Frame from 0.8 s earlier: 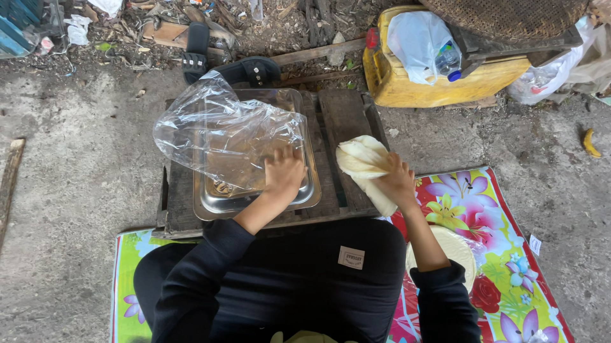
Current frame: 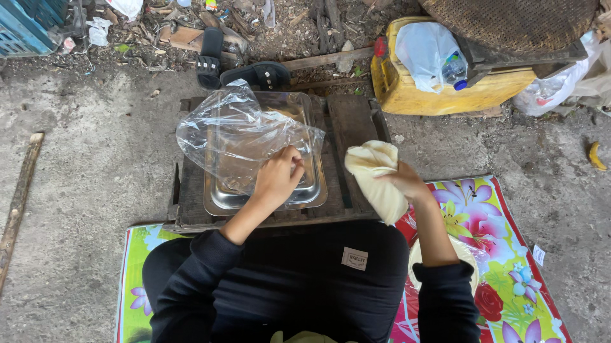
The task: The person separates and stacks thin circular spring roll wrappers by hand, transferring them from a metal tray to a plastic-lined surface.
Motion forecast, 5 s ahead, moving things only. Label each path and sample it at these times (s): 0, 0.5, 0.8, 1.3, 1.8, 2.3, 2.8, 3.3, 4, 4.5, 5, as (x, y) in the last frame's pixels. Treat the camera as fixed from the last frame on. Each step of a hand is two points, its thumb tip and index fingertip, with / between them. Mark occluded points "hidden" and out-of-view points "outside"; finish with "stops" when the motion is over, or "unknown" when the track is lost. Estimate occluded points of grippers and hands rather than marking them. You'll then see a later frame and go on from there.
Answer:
clear plastic bag: (243, 138) (251, 150) (227, 147) (231, 152) (297, 147) (316, 162) (373, 175) (366, 187) (375, 194) (368, 188) (372, 193)
loose bunch of spring roll wrappers: (377, 177) (339, 201) (321, 205) (318, 214) (305, 191) (322, 182) (370, 181) (360, 185) (371, 178) (357, 178) (366, 181)
left hand: (299, 166)/(295, 162) (312, 174)/(308, 171) (293, 182)/(285, 163) (278, 177)/(279, 177) (322, 231)/(334, 225) (337, 245)/(347, 240) (355, 234)/(366, 224) (372, 260)/(371, 251) (349, 234)/(351, 226) (352, 232)/(352, 227) (357, 235)/(358, 231)
right hand: (374, 178)/(375, 161) (342, 208)/(338, 187) (322, 210)/(320, 188) (323, 221)/(321, 197) (308, 198)/(303, 186) (346, 192)/(333, 178) (380, 177)/(366, 172) (361, 182)/(370, 163) (367, 169)/(386, 153) (386, 165)/(386, 155) (349, 190)/(354, 169)

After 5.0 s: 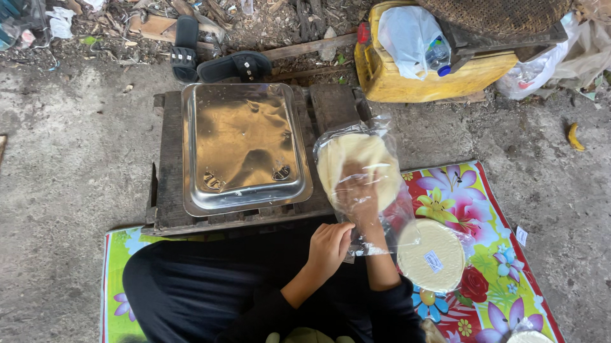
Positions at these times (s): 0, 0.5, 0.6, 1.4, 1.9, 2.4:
clear plastic bag: (364, 186) (361, 182) (361, 184) (373, 188) (359, 187) (358, 175)
left hand: (351, 229)/(351, 225) (354, 235)/(358, 228) (359, 238)/(366, 234) (357, 240)/(349, 245) (326, 232)/(331, 245) (347, 216)/(347, 193)
right hand: (340, 183)/(345, 161) (320, 185)/(322, 161) (316, 179)/(319, 156) (341, 204)/(349, 174) (324, 208)/(332, 178) (380, 226)/(377, 226)

